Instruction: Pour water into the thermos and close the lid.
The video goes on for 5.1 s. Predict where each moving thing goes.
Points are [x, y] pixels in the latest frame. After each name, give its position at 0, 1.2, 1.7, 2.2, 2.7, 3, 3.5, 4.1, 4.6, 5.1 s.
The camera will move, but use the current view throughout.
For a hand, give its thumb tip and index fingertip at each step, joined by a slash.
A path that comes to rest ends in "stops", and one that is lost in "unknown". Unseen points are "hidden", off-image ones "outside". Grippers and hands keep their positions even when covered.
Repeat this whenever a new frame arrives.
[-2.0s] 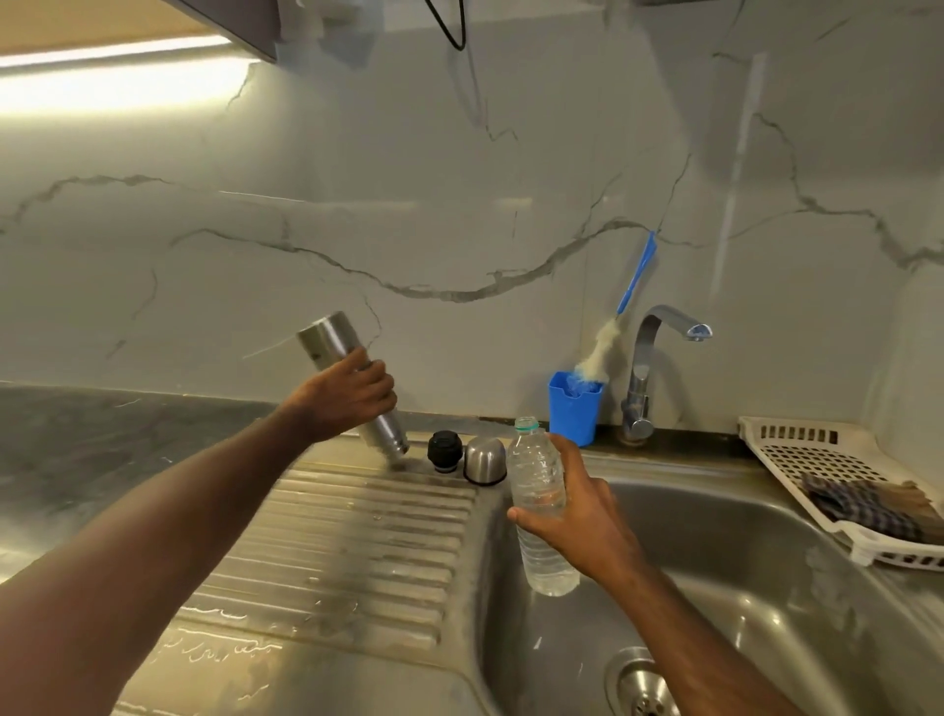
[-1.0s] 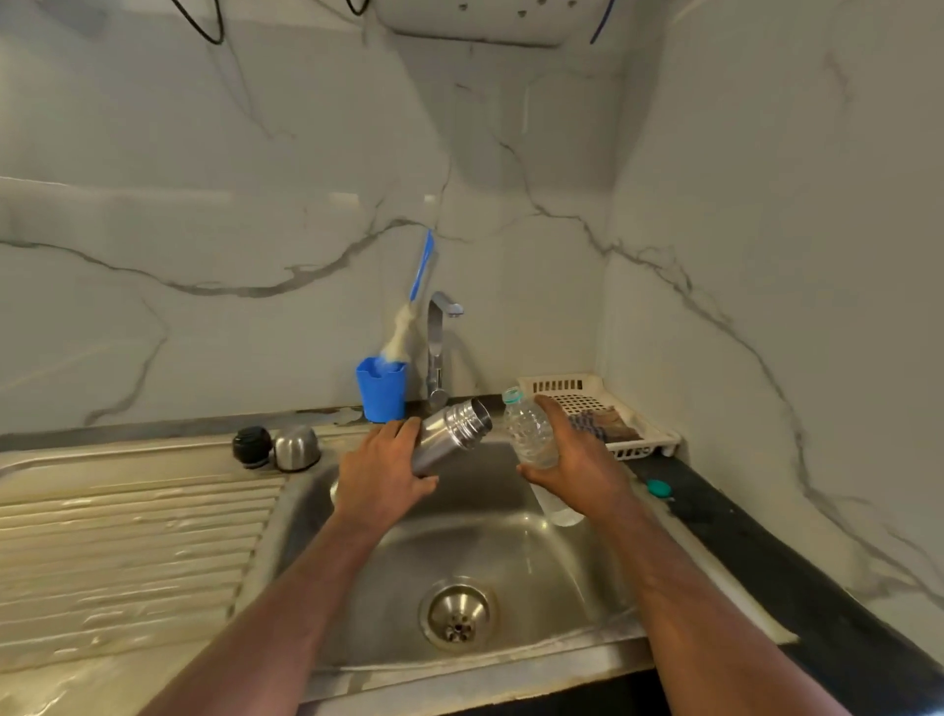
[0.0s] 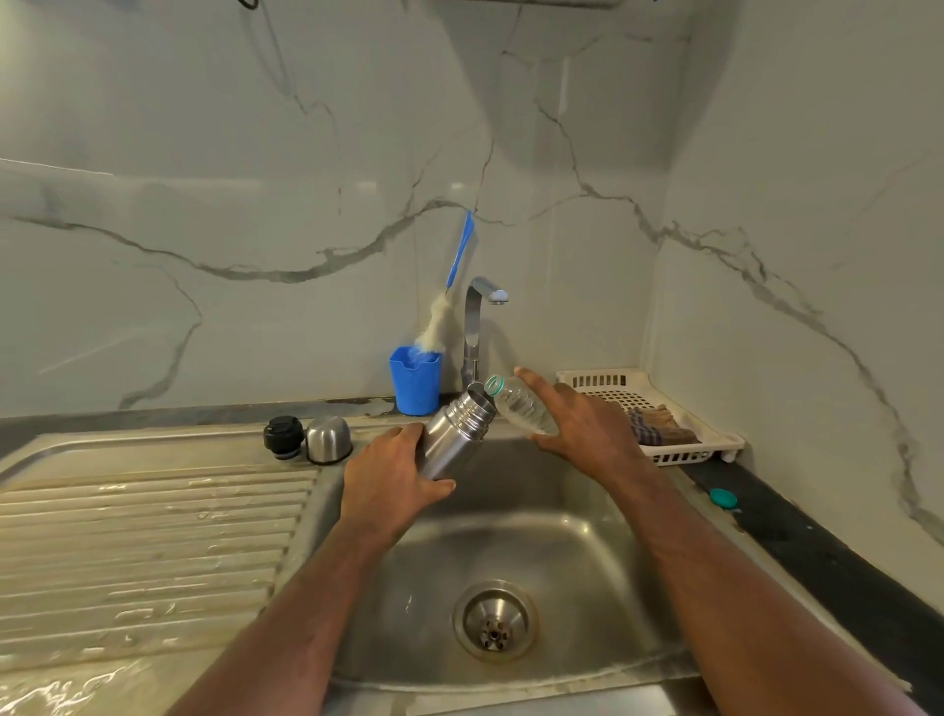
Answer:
clear plastic water bottle: [546, 419] [556, 407] [556, 405] [556, 406] [560, 403] [561, 402] [561, 400] stops
left hand: [456, 475]/[423, 431] [460, 482]/[426, 429] [459, 485]/[425, 436] [460, 487]/[424, 432] [460, 487]/[426, 435] [460, 488]/[426, 435] [460, 490]/[428, 439] [461, 491]/[430, 440] [463, 496]/[433, 444] [464, 498]/[436, 446]
right hand: [530, 432]/[523, 362] [550, 425]/[525, 363] [558, 430]/[527, 365] [563, 437]/[544, 373] [570, 437]/[544, 371] [571, 437]/[545, 372] [573, 437]/[545, 373] [577, 436]/[546, 371] stops

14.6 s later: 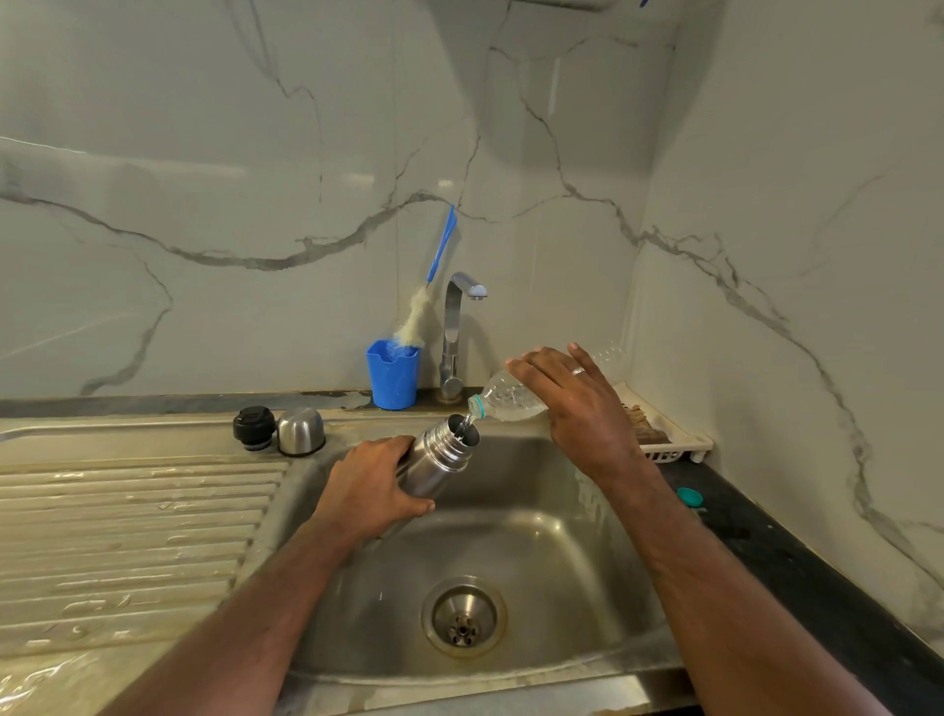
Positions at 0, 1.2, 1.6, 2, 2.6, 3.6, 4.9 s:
stainless steel thermos flask: [413, 475] [416, 479] [415, 480] [416, 481] [419, 486] [404, 457] [151, 446]
clear plastic water bottle: [544, 382] [539, 376] [536, 376] [534, 367] [525, 366] [496, 416] [328, 479]
left hand: [438, 499]/[416, 447] [440, 500]/[420, 451] [439, 500]/[420, 451] [439, 504]/[420, 453] [442, 506]/[419, 450] [429, 462]/[394, 424] [182, 448]/[110, 410]
right hand: [575, 406]/[519, 363] [571, 396]/[510, 362] [565, 390]/[505, 360] [554, 385]/[496, 354] [541, 388]/[481, 357] [463, 449]/[495, 368] [292, 499]/[336, 426]

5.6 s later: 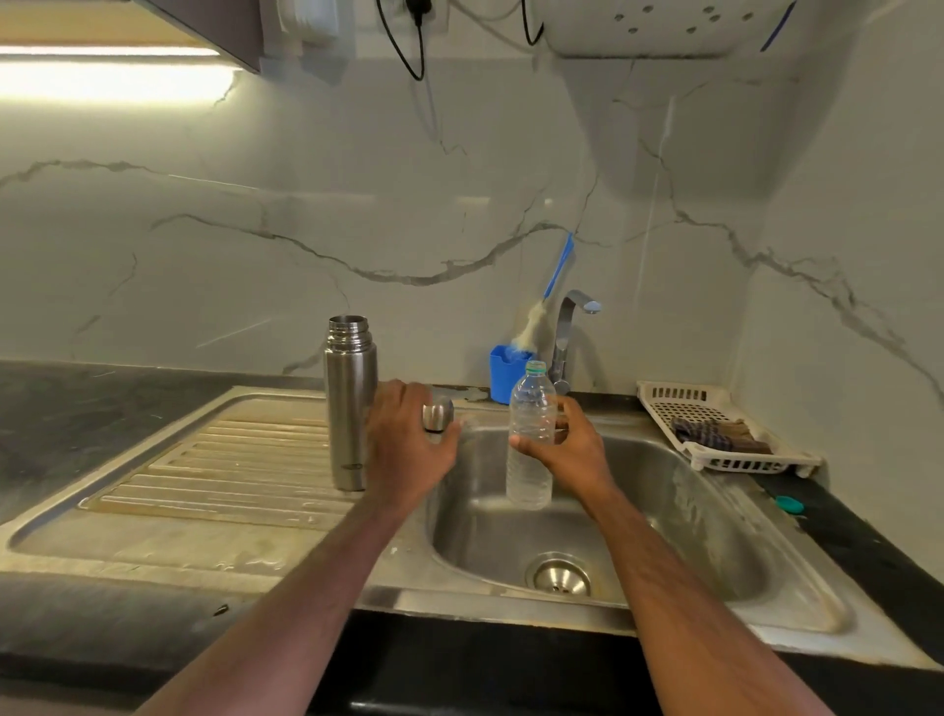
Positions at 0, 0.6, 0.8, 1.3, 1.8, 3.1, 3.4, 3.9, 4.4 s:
clear plastic water bottle: [531, 435] [658, 477] [657, 480] [593, 474] [573, 458] [581, 469] [582, 476] [573, 445] [578, 437]
teal bottle cap: [789, 503] [791, 501] [792, 500] [705, 454] [627, 413] [635, 411] [633, 414] [636, 418] [608, 379]
left hand: [459, 422]/[429, 403] [685, 514]/[667, 448] [682, 516]/[664, 445] [612, 499]/[598, 440] [589, 479]/[577, 432] [590, 483]/[594, 452] [588, 485]/[597, 466] [585, 465]/[573, 414] [596, 463]/[572, 416]
right hand: [513, 441]/[541, 405] [787, 476]/[779, 471] [793, 507]/[791, 487] [714, 468]/[712, 460] [630, 417]/[634, 410] [642, 421]/[632, 405] [640, 426]/[625, 412] [631, 416]/[627, 422] [594, 431]/[610, 416]

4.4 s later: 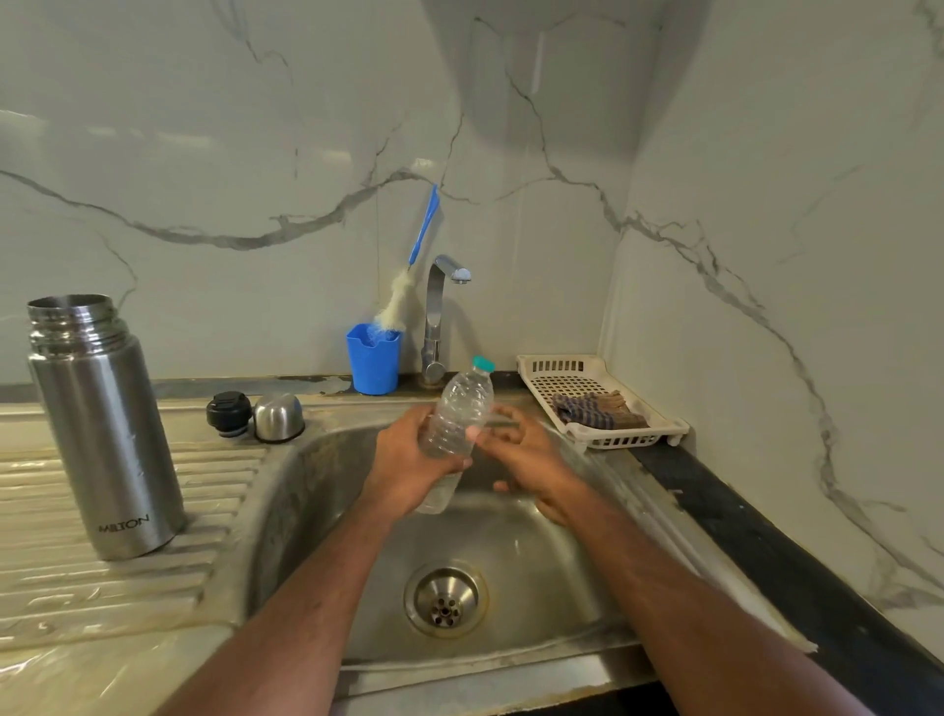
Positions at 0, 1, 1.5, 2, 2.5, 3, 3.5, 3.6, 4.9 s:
stainless steel thermos flask: [106, 430] [106, 430] [106, 430] [106, 430] [106, 430] [104, 433] [67, 421] [63, 418] [384, 449]
clear plastic water bottle: [453, 434] [482, 334] stops
teal bottle cap: [482, 365] [486, 276] stops
black thermos stopper: [229, 412] [229, 412] [229, 412] [229, 412] [229, 412] [229, 412] [223, 412] [224, 410] [479, 367]
left hand: [474, 464]/[445, 409] [423, 407]/[412, 389] [411, 405]/[402, 390] [384, 444]/[373, 436] [246, 434]/[242, 445] [182, 460]/[69, 419] [123, 446]/[22, 402] [122, 444]/[20, 405] [412, 491]/[371, 445]
right hand: [470, 427]/[488, 404] [469, 338]/[497, 324] [466, 352]/[502, 331] [446, 397]/[451, 370] [305, 415]/[296, 400] [227, 423]/[220, 407] [203, 418]/[222, 394] [195, 426]/[220, 401] [473, 364]/[484, 345]

